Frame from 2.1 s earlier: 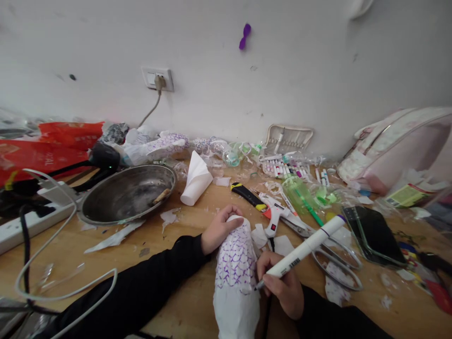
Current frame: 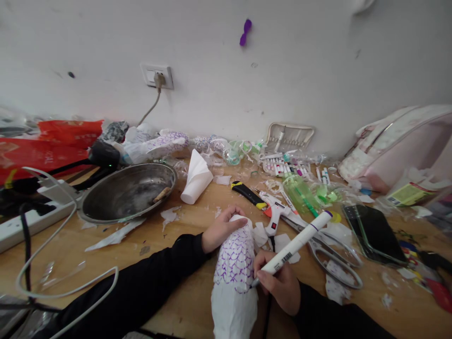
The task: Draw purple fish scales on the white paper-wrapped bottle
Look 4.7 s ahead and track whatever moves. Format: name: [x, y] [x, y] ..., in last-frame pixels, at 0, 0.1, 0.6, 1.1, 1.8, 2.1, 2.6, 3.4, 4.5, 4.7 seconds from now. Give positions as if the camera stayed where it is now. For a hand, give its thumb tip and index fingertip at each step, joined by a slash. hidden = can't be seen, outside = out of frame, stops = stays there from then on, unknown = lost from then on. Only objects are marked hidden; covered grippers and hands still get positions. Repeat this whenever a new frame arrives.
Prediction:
white marker with purple ink: [294, 247] [295, 246] [302, 255] [301, 257] [299, 254] [302, 258] [303, 268] [299, 257] [303, 252] [309, 256]
right hand: [254, 271]/[258, 279] [254, 269]/[259, 278] [260, 271]/[258, 280] [255, 276]/[258, 285] [256, 277]/[260, 288] [260, 278]/[260, 287] [251, 288]/[252, 291] [255, 281]/[259, 290] [261, 265]/[261, 277] [263, 268]/[260, 277]

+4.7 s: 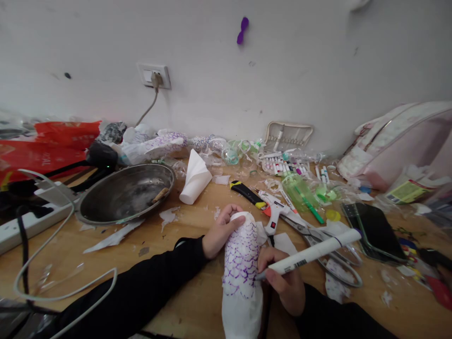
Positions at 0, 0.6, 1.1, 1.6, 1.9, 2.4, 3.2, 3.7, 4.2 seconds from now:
white marker with purple ink: [308, 255] [306, 262] [302, 258] [298, 248] [298, 244] [315, 261] [309, 275] [302, 261] [303, 261]
right hand: [262, 268]/[260, 277] [255, 272]/[253, 276] [256, 275]/[260, 286] [257, 268]/[259, 278] [258, 261]/[260, 272] [263, 270]/[261, 276] [250, 283]/[248, 283] [252, 280]/[252, 287] [254, 280]/[258, 290]

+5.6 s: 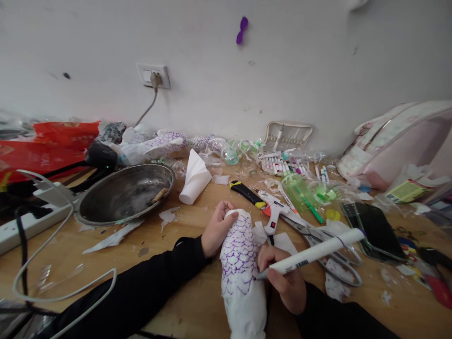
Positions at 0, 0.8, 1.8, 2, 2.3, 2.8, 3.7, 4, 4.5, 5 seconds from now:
white marker with purple ink: [310, 255] [305, 257] [301, 243] [301, 244] [301, 243] [302, 255] [309, 259] [309, 271] [306, 266] [302, 259]
left hand: [240, 212]/[233, 210] [245, 215]/[240, 216] [245, 215]/[240, 216] [245, 215]/[240, 216] [244, 215]/[239, 213] [248, 217]/[238, 213] [248, 218]/[241, 213] [247, 214]/[241, 216] [250, 219]/[243, 218] [251, 220]/[243, 219]
right hand: [262, 267]/[263, 275] [257, 273]/[259, 281] [260, 265]/[265, 277] [260, 265]/[266, 277] [261, 263]/[264, 275] [256, 270]/[257, 278] [259, 272]/[259, 279] [253, 286]/[254, 287] [255, 283]/[254, 288] [259, 282]/[262, 290]

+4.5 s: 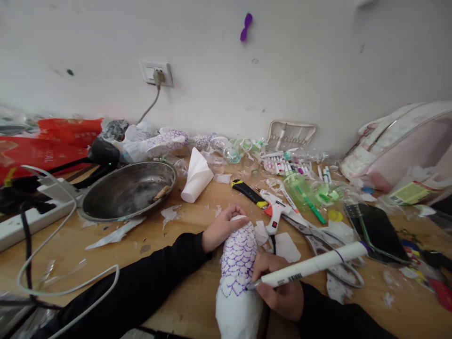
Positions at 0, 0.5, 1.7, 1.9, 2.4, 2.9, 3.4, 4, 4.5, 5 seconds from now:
white marker with purple ink: [308, 266] [304, 259] [308, 256] [307, 263] [303, 258] [303, 246] [305, 245] [310, 256] [310, 263] [304, 250]
right hand: [257, 283]/[255, 287] [260, 282]/[263, 290] [262, 272]/[264, 281] [259, 277]/[260, 285] [259, 278]/[263, 286] [261, 276]/[268, 284] [262, 266]/[266, 277] [266, 272]/[267, 280] [259, 279]/[262, 286] [260, 275]/[268, 284]

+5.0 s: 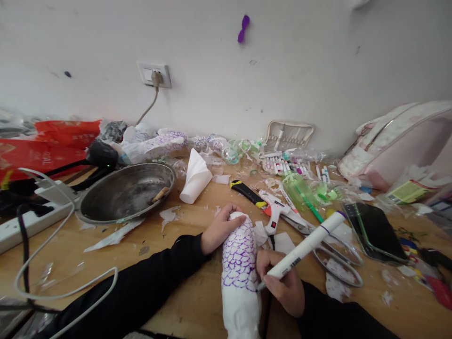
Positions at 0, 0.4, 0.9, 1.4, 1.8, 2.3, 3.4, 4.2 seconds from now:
white marker with purple ink: [302, 250] [304, 245] [303, 246] [314, 254] [310, 272] [310, 265] [306, 265] [307, 258]
left hand: [246, 217]/[241, 215] [247, 217]/[241, 215] [246, 217]/[241, 215] [247, 220]/[242, 210] [253, 225]/[243, 216] [249, 220]/[240, 212] [252, 224]/[244, 216] [251, 223]/[244, 216]
right hand: [259, 276]/[267, 284] [262, 268]/[267, 280] [261, 266]/[265, 277] [269, 265]/[266, 274] [254, 283]/[254, 285] [261, 276]/[260, 281] [259, 288]/[260, 292] [258, 275]/[261, 281]

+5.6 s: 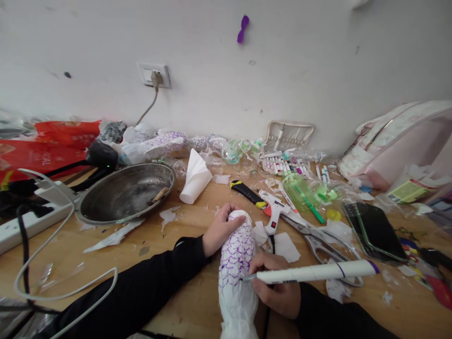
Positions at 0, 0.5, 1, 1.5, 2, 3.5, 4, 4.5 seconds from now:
white marker with purple ink: [310, 273] [308, 264] [307, 258] [308, 252] [308, 250] [312, 265] [310, 261] [309, 256]
right hand: [254, 280]/[252, 280] [258, 279]/[258, 283] [259, 274]/[262, 282] [259, 270]/[262, 279] [261, 264]/[264, 275] [261, 282]/[263, 292] [261, 283]/[268, 292] [262, 277]/[267, 287]

